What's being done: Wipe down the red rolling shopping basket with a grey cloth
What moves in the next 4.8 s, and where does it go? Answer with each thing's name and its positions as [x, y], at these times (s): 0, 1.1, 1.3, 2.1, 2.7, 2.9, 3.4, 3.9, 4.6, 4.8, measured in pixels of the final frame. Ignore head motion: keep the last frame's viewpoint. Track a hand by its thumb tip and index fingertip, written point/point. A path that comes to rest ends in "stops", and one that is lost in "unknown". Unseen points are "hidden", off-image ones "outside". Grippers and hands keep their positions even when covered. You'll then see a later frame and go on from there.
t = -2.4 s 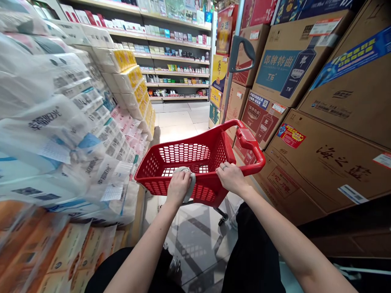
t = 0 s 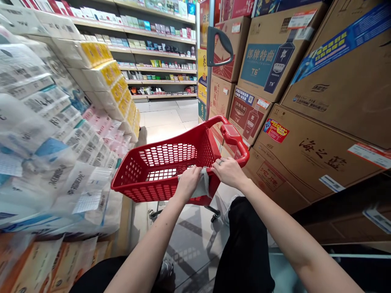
grey cloth: [202, 184] [163, 186] [155, 179] [169, 191] [185, 190] [190, 187] [189, 192] [184, 191] [192, 189] [180, 191]
left hand: [201, 175]/[202, 173] [165, 190]/[167, 186] [173, 186]/[173, 185] [171, 191]/[169, 185] [188, 193]/[187, 183] [199, 193]/[201, 182] [198, 203]/[199, 189] [191, 199]/[188, 186] [193, 193]/[191, 180] [173, 190]/[171, 180]
right hand: [213, 168]/[217, 169] [203, 171]/[208, 171] [201, 173]/[205, 173] [200, 175]/[205, 174] [200, 174]/[205, 174] [201, 174]/[205, 174] stops

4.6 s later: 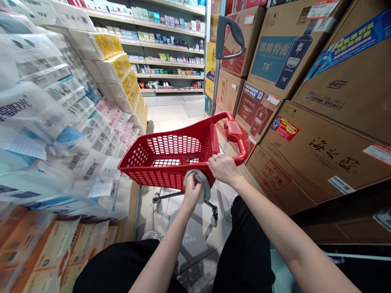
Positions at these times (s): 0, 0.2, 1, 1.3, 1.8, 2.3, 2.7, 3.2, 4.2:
red rolling shopping basket: [180, 156] [180, 157] [182, 157] [182, 157] [182, 156] [185, 156] [184, 155] [185, 154] [188, 155]
grey cloth: [199, 181] [187, 183] [194, 168] [201, 175] [189, 168] [172, 180] [200, 176] [204, 176] [185, 177]
left hand: [199, 185]/[198, 173] [180, 181]/[178, 171] [192, 177]/[193, 162] [199, 168]/[204, 161] [190, 170]/[192, 164] [176, 172]/[176, 170] [202, 166]/[208, 160] [207, 166]/[208, 163] [186, 169]/[186, 168]
right hand: [209, 164]/[212, 164] [208, 164]/[212, 164] [209, 164]/[212, 165] [210, 163]/[213, 164] [210, 162]/[214, 162] [217, 161]/[220, 162] [218, 158]/[221, 160] [218, 159]/[222, 161] [205, 164]/[211, 162]

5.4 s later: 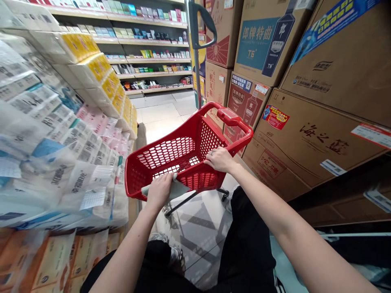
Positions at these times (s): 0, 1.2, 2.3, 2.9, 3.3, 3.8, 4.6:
red rolling shopping basket: [183, 157] [178, 161] [175, 163] stops
grey cloth: [173, 188] [171, 195] [169, 194] [181, 195] [208, 183] [187, 195] [191, 208]
left hand: [172, 181]/[174, 177] [171, 188]/[172, 181] [170, 188]/[173, 181] [178, 185]/[182, 179] [157, 191]/[158, 189] stops
right hand: [205, 162]/[210, 160] [203, 162]/[209, 160] [200, 161]/[205, 159] [183, 183]/[184, 181] [213, 175]/[214, 173] [190, 185]/[189, 185] [193, 187]/[193, 183]

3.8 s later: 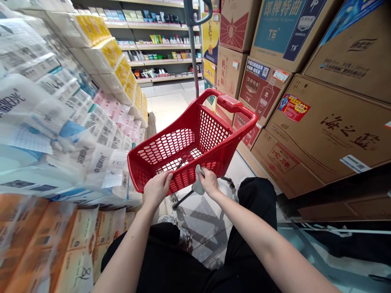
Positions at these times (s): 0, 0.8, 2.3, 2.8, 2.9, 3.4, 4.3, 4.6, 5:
grey cloth: [199, 181] [202, 194] [212, 183] [212, 185] [215, 185] [215, 185] [219, 176] [218, 175] [206, 180]
left hand: [172, 175]/[173, 173] [173, 174]/[173, 173] [173, 175]/[174, 174] [173, 173]/[173, 173] [174, 174]/[174, 173] [174, 174]/[174, 174] [185, 176]/[184, 162] stops
right hand: [201, 171]/[200, 171] [204, 174]/[204, 170] [214, 168]/[214, 165] [217, 170]/[215, 165] [220, 169]/[219, 164] [222, 169]/[220, 166] [221, 166]/[219, 159] [219, 164]/[217, 160] [208, 167]/[206, 164]

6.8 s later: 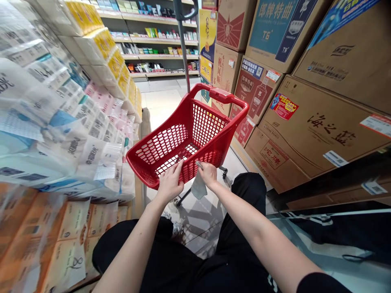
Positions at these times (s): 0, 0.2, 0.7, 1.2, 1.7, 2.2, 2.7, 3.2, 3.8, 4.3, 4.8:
grey cloth: [199, 184] [198, 180] [198, 182] [196, 184] [194, 186] [194, 186] [188, 186] [185, 186] [184, 186] [184, 189] [183, 192]
left hand: [181, 180]/[183, 160] [182, 181]/[185, 161] [181, 181]/[185, 161] [180, 181]/[183, 161] [179, 180]/[181, 161] [171, 181]/[179, 163] [171, 184]/[176, 165] [171, 186]/[177, 166] [166, 191]/[167, 168] [167, 192]/[169, 168] [166, 192]/[170, 169]
right hand: [199, 167]/[198, 164] [198, 168]/[197, 166] [199, 170]/[198, 168] [196, 169]/[194, 167] [197, 168]/[195, 165] [194, 172]/[191, 167] [187, 177]/[183, 173] [187, 175]/[184, 172] [184, 176]/[183, 172] [182, 179]/[179, 176] [182, 180]/[180, 177]

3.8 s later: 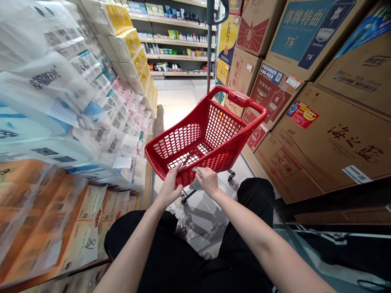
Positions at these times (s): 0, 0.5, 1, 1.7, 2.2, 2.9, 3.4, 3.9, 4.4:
grey cloth: [195, 183] [196, 186] [194, 189] [190, 190] [188, 196] [202, 181] [199, 187] [203, 186] [211, 174]
left hand: [180, 185]/[183, 163] [181, 186]/[185, 164] [180, 186]/[186, 165] [176, 191]/[179, 170] [179, 192]/[180, 170] [194, 179]/[194, 160] stops
right hand: [197, 173]/[196, 169] [195, 176]/[192, 172] [194, 177]/[192, 173] [188, 179]/[186, 175] [184, 185]/[181, 180] [206, 174]/[204, 170] [202, 176]/[199, 170] [210, 174]/[209, 170] [213, 169]/[211, 164]

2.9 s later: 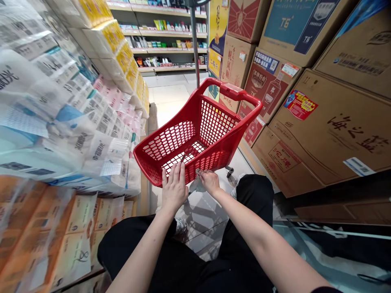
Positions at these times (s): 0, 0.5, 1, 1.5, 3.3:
grey cloth: [196, 183] [193, 190] [198, 189] [206, 175] [225, 162]
right hand: [200, 176]/[198, 172] [196, 178]/[193, 173] [204, 175]/[203, 171] [208, 169]/[206, 165] [230, 154]/[228, 154]

